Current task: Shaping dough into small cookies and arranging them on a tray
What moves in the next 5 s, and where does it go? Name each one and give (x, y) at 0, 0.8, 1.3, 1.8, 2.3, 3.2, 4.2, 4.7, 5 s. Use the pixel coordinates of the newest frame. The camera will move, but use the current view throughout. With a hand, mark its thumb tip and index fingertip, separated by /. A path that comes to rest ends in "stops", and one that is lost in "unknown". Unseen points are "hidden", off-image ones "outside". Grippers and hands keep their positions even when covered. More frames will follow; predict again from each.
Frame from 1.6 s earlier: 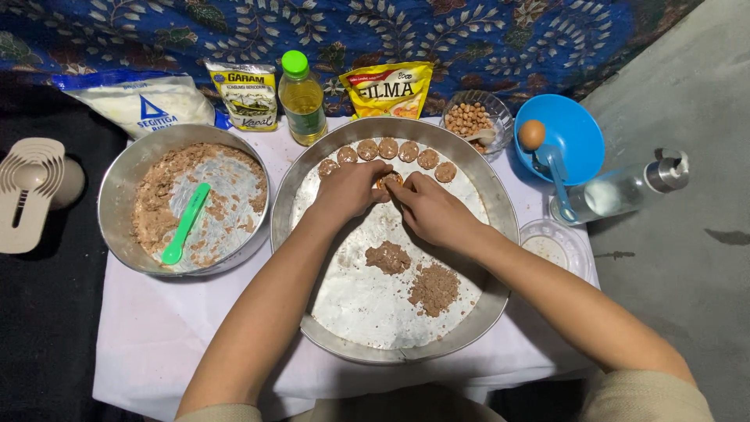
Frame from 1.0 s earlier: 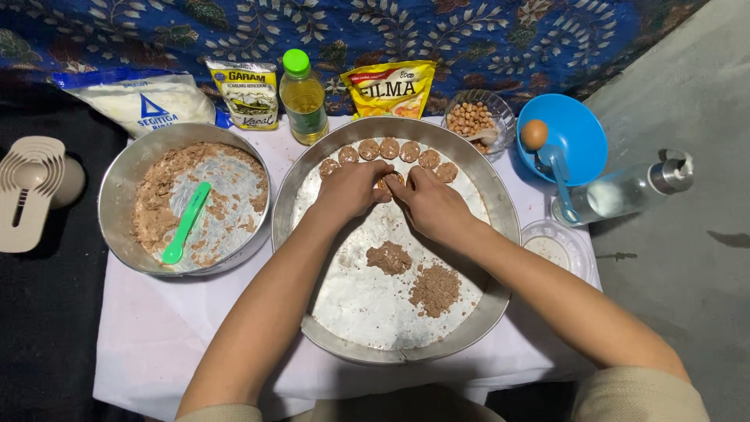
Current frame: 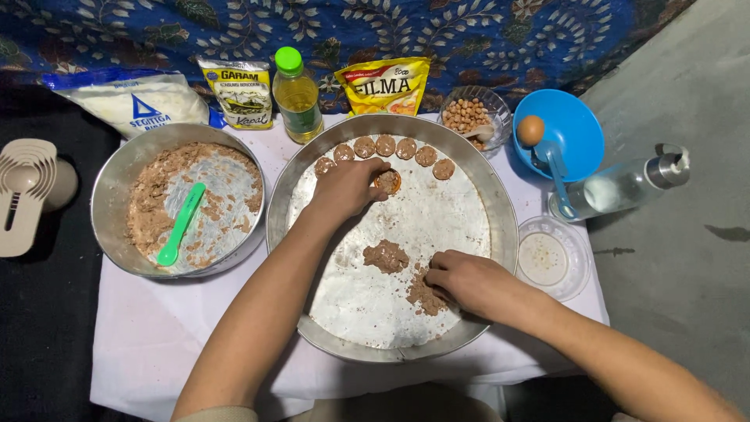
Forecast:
right hand: (436, 293)/(435, 287) (394, 180)/(391, 174) (397, 176)/(388, 168) (407, 199)/(390, 180) (409, 198)/(388, 174) (408, 203)/(381, 178) (413, 212)/(384, 186) (409, 203)/(387, 177) (411, 206)/(388, 185)

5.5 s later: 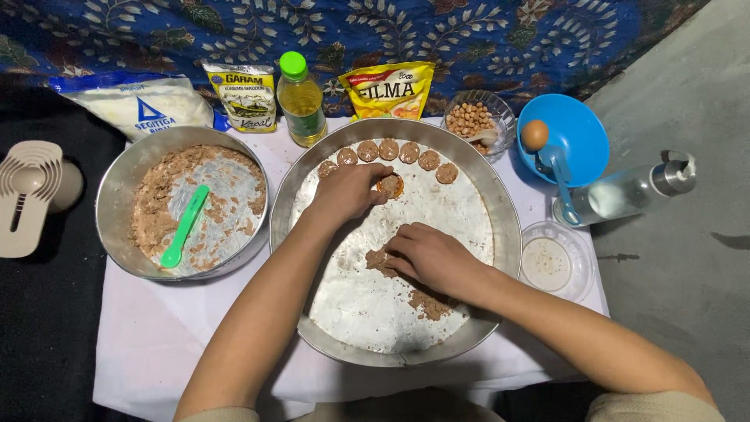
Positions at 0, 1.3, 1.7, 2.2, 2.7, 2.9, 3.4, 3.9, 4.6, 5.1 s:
right hand: (388, 262)/(390, 250) (389, 195)/(392, 191) (388, 198)/(387, 187) (398, 209)/(385, 193) (407, 207)/(388, 187) (406, 212)/(388, 198) (412, 219)/(391, 200) (410, 212)/(391, 191) (407, 201)/(387, 190) (416, 204)/(395, 183)

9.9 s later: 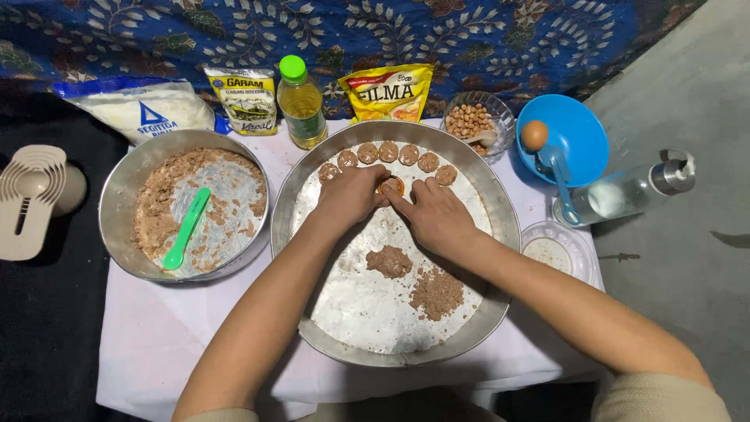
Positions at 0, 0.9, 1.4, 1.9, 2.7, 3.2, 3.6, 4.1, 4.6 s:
right hand: (413, 213)/(389, 195) (419, 219)/(394, 200) (419, 226)/(397, 197) (417, 228)/(397, 200) (435, 235)/(421, 223) (447, 299)/(446, 291) (429, 253)/(430, 252) (402, 183)/(398, 180) (402, 182)/(398, 177)

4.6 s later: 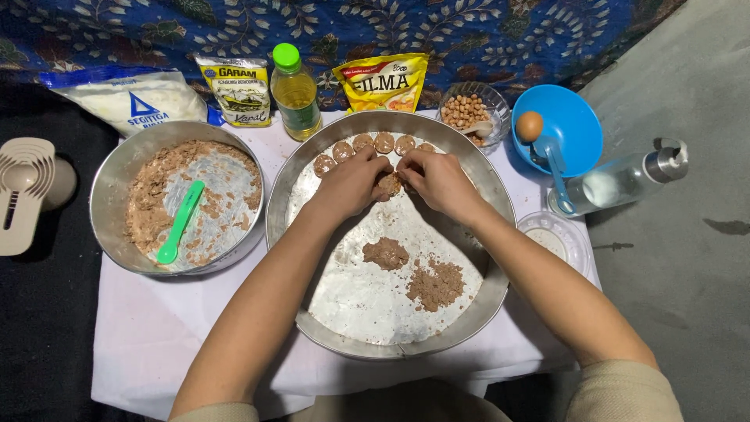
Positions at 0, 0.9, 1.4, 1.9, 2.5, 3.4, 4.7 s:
right hand: (399, 174)/(395, 170) (403, 178)/(396, 173) (418, 206)/(398, 179) (417, 200)/(396, 170) (419, 213)/(395, 185) (412, 209)/(393, 180) (414, 202)/(392, 181)

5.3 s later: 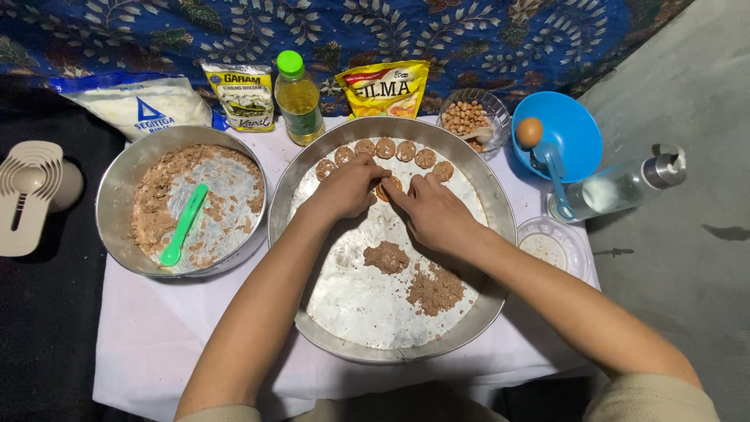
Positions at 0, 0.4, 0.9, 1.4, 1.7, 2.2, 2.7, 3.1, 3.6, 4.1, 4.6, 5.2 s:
right hand: (413, 212)/(388, 183) (411, 210)/(383, 187) (421, 207)/(389, 186) (422, 208)/(388, 187) (420, 214)/(389, 194) (423, 208)/(391, 194) (416, 208)/(388, 199) (416, 201)/(387, 185) (411, 202)/(385, 183) (415, 205)/(386, 186) (419, 199)/(388, 178) (422, 204)/(394, 183)

